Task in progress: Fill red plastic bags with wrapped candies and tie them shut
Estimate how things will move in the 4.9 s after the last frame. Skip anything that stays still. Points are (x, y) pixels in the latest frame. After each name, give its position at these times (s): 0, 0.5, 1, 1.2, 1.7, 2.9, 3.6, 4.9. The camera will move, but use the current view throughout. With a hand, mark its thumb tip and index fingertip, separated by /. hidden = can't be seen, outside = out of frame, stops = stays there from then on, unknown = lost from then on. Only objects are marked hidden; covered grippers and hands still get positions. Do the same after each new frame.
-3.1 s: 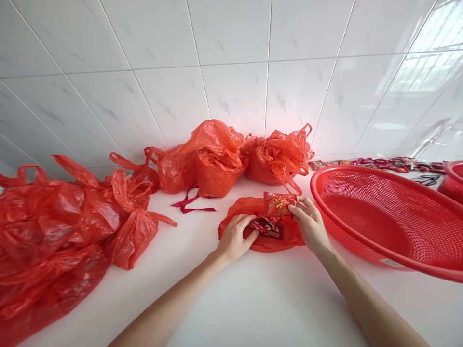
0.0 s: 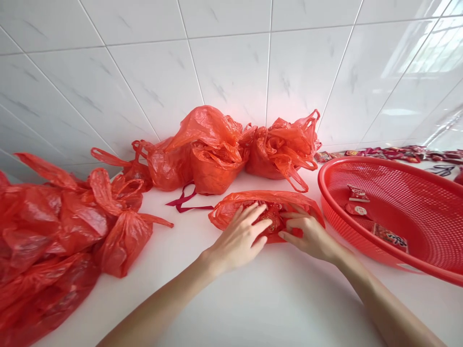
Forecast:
red plastic bag: (268, 216) (270, 217) (265, 217) (261, 215) (263, 214) (229, 196) (226, 229) (246, 237)
red candy with white dots: (256, 209) (256, 209) (248, 209) (246, 210) (247, 212) hidden hidden hidden
left hand: (261, 235)/(272, 224) (250, 219)/(236, 238) (220, 205)/(238, 189) (216, 200)/(231, 190) (212, 206)/(220, 188) (173, 145)/(164, 129) (185, 150)/(179, 138) (265, 186)/(261, 159)
right hand: (278, 230)/(289, 243) (287, 219)/(312, 230) (298, 213)/(293, 213) (295, 211)/(294, 215) (292, 204)/(295, 209) (289, 177)/(285, 173) (303, 159)/(295, 160) (261, 180)/(265, 151)

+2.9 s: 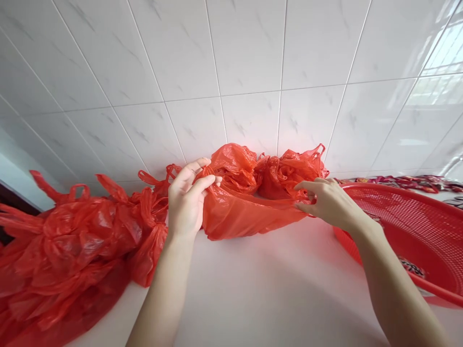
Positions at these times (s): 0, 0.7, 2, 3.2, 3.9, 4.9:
red plastic bag: (250, 214) (251, 238) (267, 245) (264, 241) (273, 244) (268, 241)
left hand: (215, 175)/(209, 163) (223, 179)/(218, 170) (279, 207)/(276, 187) (262, 197)/(255, 184) (279, 211)/(272, 186) (270, 200)/(267, 193)
right hand: (300, 201)/(295, 197) (308, 188)/(303, 187) (277, 202)/(280, 182) (273, 203)/(277, 201) (277, 204)/(266, 208) (272, 198)/(274, 202)

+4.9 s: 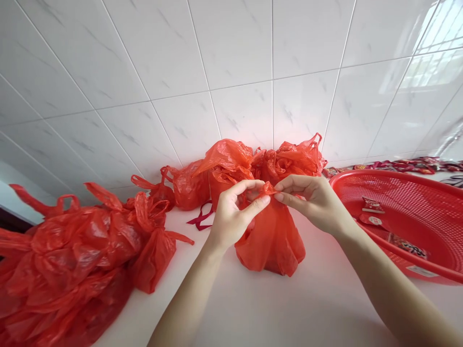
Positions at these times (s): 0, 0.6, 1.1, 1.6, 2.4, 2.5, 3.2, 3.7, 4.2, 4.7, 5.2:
left hand: (270, 195)/(267, 187) (260, 197)/(263, 183) (265, 197)/(264, 185) (265, 191)/(263, 186) (242, 211)/(253, 173) (244, 210)/(256, 174) (228, 202)/(232, 169) (251, 198)/(253, 194) (253, 200)/(255, 192) (249, 196)/(248, 184) (237, 172)/(237, 186)
right hand: (272, 193)/(275, 197) (275, 195)/(277, 204) (284, 194)/(277, 195) (267, 203)/(266, 199) (285, 210)/(262, 187) (269, 225)/(259, 198) (264, 206)/(263, 206) (250, 217)/(251, 204) (258, 205)/(259, 209) (265, 193)/(270, 197) (291, 165)/(302, 188)

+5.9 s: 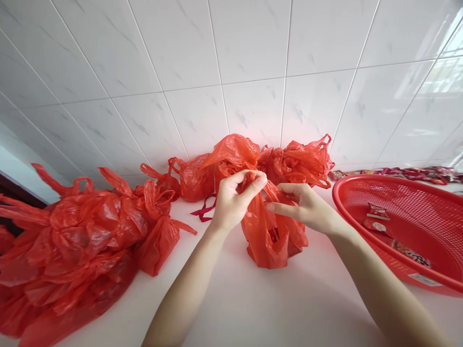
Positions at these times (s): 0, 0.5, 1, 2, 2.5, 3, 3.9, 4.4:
red plastic bag: (271, 231) (267, 217) (266, 228) (270, 239) (275, 234) (275, 231) (263, 227) (262, 224)
left hand: (267, 177)/(265, 184) (225, 160)/(236, 166) (251, 181)/(249, 185) (263, 192)/(262, 180) (274, 218)/(280, 218) (281, 188)/(287, 193) (247, 180)/(243, 183) (242, 171)/(241, 175)
right hand: (268, 204)/(286, 207) (299, 162)/(298, 177) (275, 179)/(284, 193) (270, 185)/(276, 205) (274, 188)/(273, 193) (273, 188)/(279, 197) (280, 229)/(282, 242) (282, 193)/(285, 200)

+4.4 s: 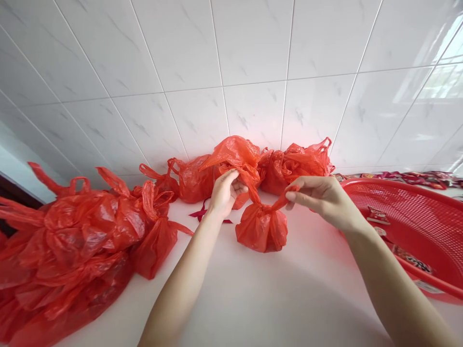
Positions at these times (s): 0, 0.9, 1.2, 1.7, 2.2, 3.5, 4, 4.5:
red plastic bag: (263, 227) (267, 236) (269, 232) (273, 245) (274, 236) hidden hidden (130, 198)
left hand: (242, 173)/(241, 177) (259, 178)/(250, 182) (256, 176)/(249, 179) (261, 181)/(254, 186) (280, 222)/(278, 204) unknown
right hand: (283, 196)/(286, 204) (257, 227)/(261, 228) (258, 216)/(262, 221) (256, 233)/(258, 234) (258, 223)/(261, 227) (293, 268)/(288, 270) stops

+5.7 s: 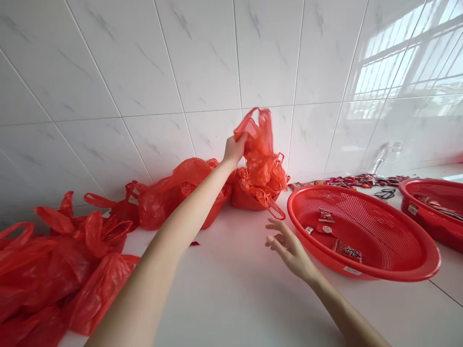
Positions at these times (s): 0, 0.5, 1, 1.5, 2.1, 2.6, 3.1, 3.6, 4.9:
red plastic bag: (258, 140) (261, 234) (242, 225) (253, 239) (232, 239) (239, 257) (237, 250) (239, 240) (244, 258)
left hand: (244, 132)/(247, 140) (245, 214)/(258, 203) (209, 203)/(211, 211) (241, 254)/(238, 212) (183, 209)/(185, 192) (217, 253)/(226, 266) (222, 242)/(235, 249) (242, 248)/(250, 250) (231, 254)/(225, 260)
right hand: (268, 236)/(266, 221) (268, 246)/(263, 235) (285, 228)/(283, 230) (267, 236)/(272, 223) (270, 238)/(274, 218) (272, 239)/(273, 220) (247, 267)/(239, 254) (252, 257)/(249, 261) (261, 267)/(260, 260)

